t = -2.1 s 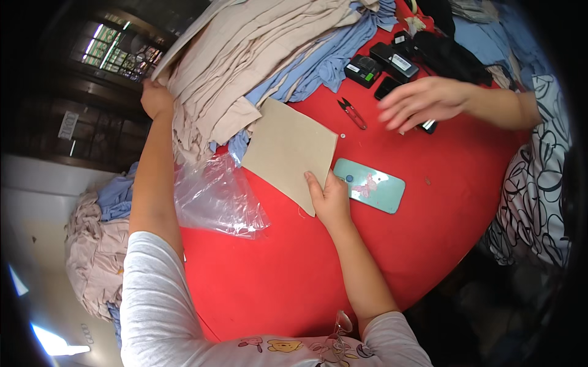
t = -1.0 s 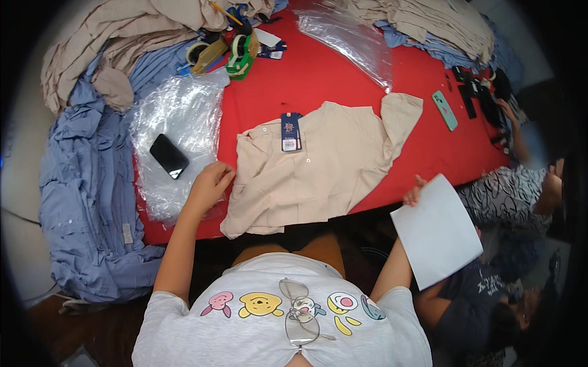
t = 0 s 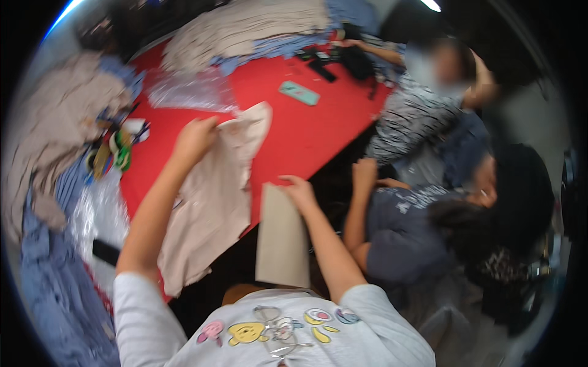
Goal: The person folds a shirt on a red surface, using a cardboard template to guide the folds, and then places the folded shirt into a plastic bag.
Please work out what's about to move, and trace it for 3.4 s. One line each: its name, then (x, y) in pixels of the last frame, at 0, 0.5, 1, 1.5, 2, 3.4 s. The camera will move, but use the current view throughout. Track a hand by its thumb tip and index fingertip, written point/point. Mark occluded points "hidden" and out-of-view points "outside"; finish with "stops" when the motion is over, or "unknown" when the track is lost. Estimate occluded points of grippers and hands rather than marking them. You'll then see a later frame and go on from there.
beige shirt: (210, 197) (83, 189) (92, 253) (181, 226) (187, 215) (174, 220)
cardboard folding template: (282, 237) (229, 257) (237, 253) (242, 235) (237, 259) (258, 130)
right hand: (277, 187)/(279, 175) (180, 209)/(164, 194) (183, 200)/(179, 199) (225, 191)/(224, 189) (202, 254)/(202, 247) (319, 105)/(316, 111)

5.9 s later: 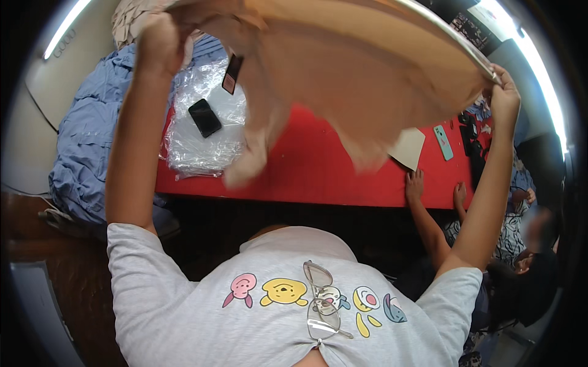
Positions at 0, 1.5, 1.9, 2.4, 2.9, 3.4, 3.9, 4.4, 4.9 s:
beige shirt: (340, 69) (302, 150) (303, 155) (302, 145) stops
black smartphone: (205, 118) (205, 118) (205, 118) (205, 118) (205, 118) (205, 118) (205, 118) (182, 132) (182, 132)
stack of clear plastic bags: (208, 119) (208, 119) (208, 119) (208, 119) (208, 119) (204, 127) (196, 137) (181, 126) (181, 126)
left hand: (187, 15)/outside (228, 122)/(212, 116) (234, 78)/(233, 80) (249, 72)/(241, 62) (262, 140)/(250, 126) (193, 131)/(171, 135) (174, 141)/(169, 134) (184, 140)/(170, 125) (194, 142)/(175, 128)
right hand: (490, 82)/(484, 73) (373, 121)/(378, 120) (387, 96)/(386, 98) (383, 97)/(398, 93) (328, 143)/(335, 123) (338, 145)/(344, 125) (336, 142)/(345, 123) (251, 147)/(257, 123) (233, 168)/(237, 148)

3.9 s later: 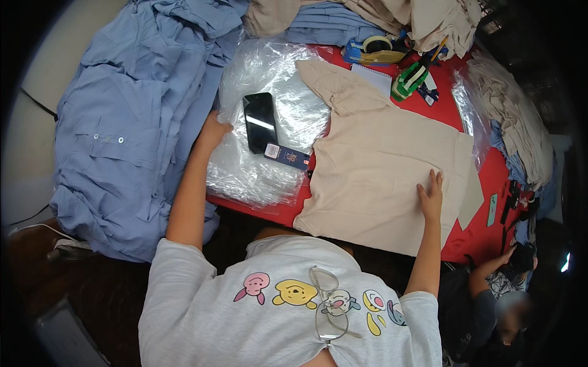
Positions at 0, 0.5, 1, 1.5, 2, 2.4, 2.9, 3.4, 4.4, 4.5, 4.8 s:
black smartphone: (260, 122) (254, 127) (252, 124) (383, 211) hidden hidden hidden hidden hidden hidden hidden
left hand: (234, 128)/(225, 115) (258, 142)/(241, 117) (270, 143)/(244, 119) (371, 244)/(380, 204) (327, 196)/(328, 167) unknown
right hand: (419, 185)/(433, 168) (341, 171)/(358, 146) (329, 206)/(337, 181) (389, 237)/(385, 210) (373, 311)/(377, 298) (369, 312)/(371, 298) (378, 307)/(377, 297) (376, 290)/(369, 284) (453, 163)/(454, 158) (448, 140)/(451, 131) (446, 124)/(447, 121)

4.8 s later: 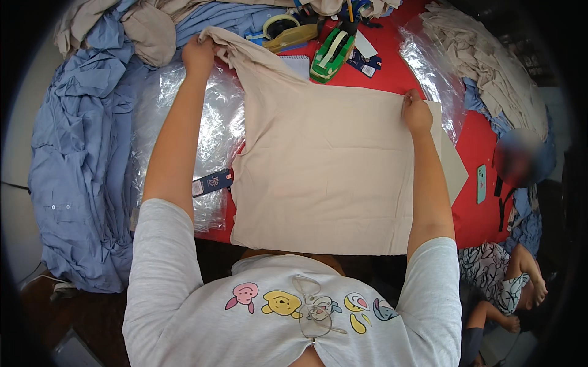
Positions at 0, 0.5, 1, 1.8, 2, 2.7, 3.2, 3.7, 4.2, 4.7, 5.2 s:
beige shirt: (326, 170) (329, 168) (341, 174) (337, 173) (328, 171) (321, 174) (304, 177) (288, 191) (266, 192) (265, 213) (265, 213)
cardboard folding template: (453, 170) (453, 170) (446, 170) (484, 185) (403, 139) (385, 121) (380, 139) (318, 174) (318, 174) (334, 161) (340, 158)
left hand: (211, 36)/(210, 34) (236, 37)/(228, 23) (256, 117)/(247, 113) (252, 92)/(237, 88) (261, 73)/(241, 58) (290, 167)/(287, 137) (241, 211)/(236, 206) (262, 228)/(254, 223) (235, 224)/(218, 206) (272, 206)/(263, 180) (222, 194)/(221, 170)
right hand: (407, 97)/(408, 93) (418, 103)/(424, 97) (442, 186)/(459, 199) (467, 210)/(467, 203) (422, 172)/(417, 162) (412, 155)/(412, 145) (408, 169)/(415, 161) (251, 138)/(247, 134) (226, 131)/(219, 124) (362, 173)/(399, 152) (372, 175)/(391, 160)

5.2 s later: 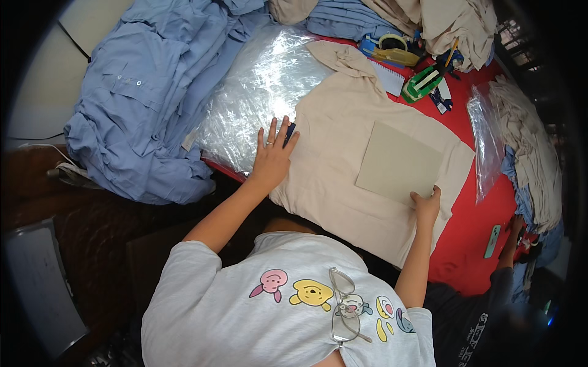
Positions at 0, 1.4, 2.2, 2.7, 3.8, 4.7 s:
beige shirt: (358, 170) (358, 170) (358, 170) (358, 170) (376, 182) (386, 233)
cardboard folding template: (399, 165) (330, 154) (324, 157) (330, 158) (323, 154) (323, 154)
left hand: (287, 156)/(297, 133) (323, 176)/(324, 145) (318, 182)/(317, 151) (326, 183)/(325, 151) (278, 209)/(270, 199) (276, 233)/(276, 224)
right hand: (414, 192)/(432, 187) (364, 186)/(368, 183) (355, 188)/(357, 188) (361, 191)/(361, 189) (419, 263)/(426, 265) (417, 272)/(419, 271)

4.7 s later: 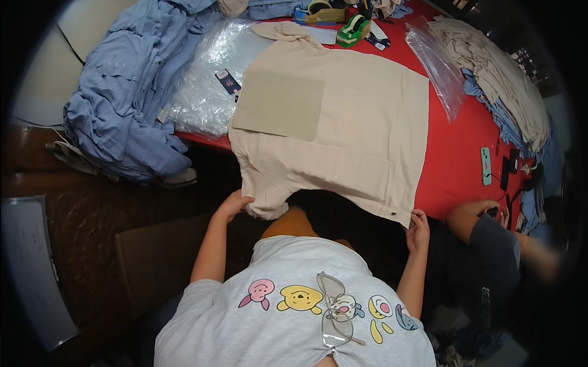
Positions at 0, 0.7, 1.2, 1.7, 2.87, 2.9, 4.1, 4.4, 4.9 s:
beige shirt: (335, 124) (333, 108) (333, 99) (320, 99) (317, 95) (320, 95) (337, 98) (330, 98) (329, 98)
left hand: (252, 198)/(253, 193) (239, 78)/(238, 79) (232, 128)/(225, 129) (275, 131)/(273, 113) (276, 123)/(273, 104) (275, 122)/(272, 103) (266, 124)/(261, 110) (265, 126)/(263, 113) (256, 129)/(255, 122)
right hand: (414, 212)/(415, 210) (427, 143)/(430, 142) (424, 159)/(429, 163) (319, 98)/(324, 85) (323, 78)/(324, 78) (333, 81)/(335, 80) (427, 122)/(433, 125) (353, 132)/(362, 128) (365, 133)/(370, 125)

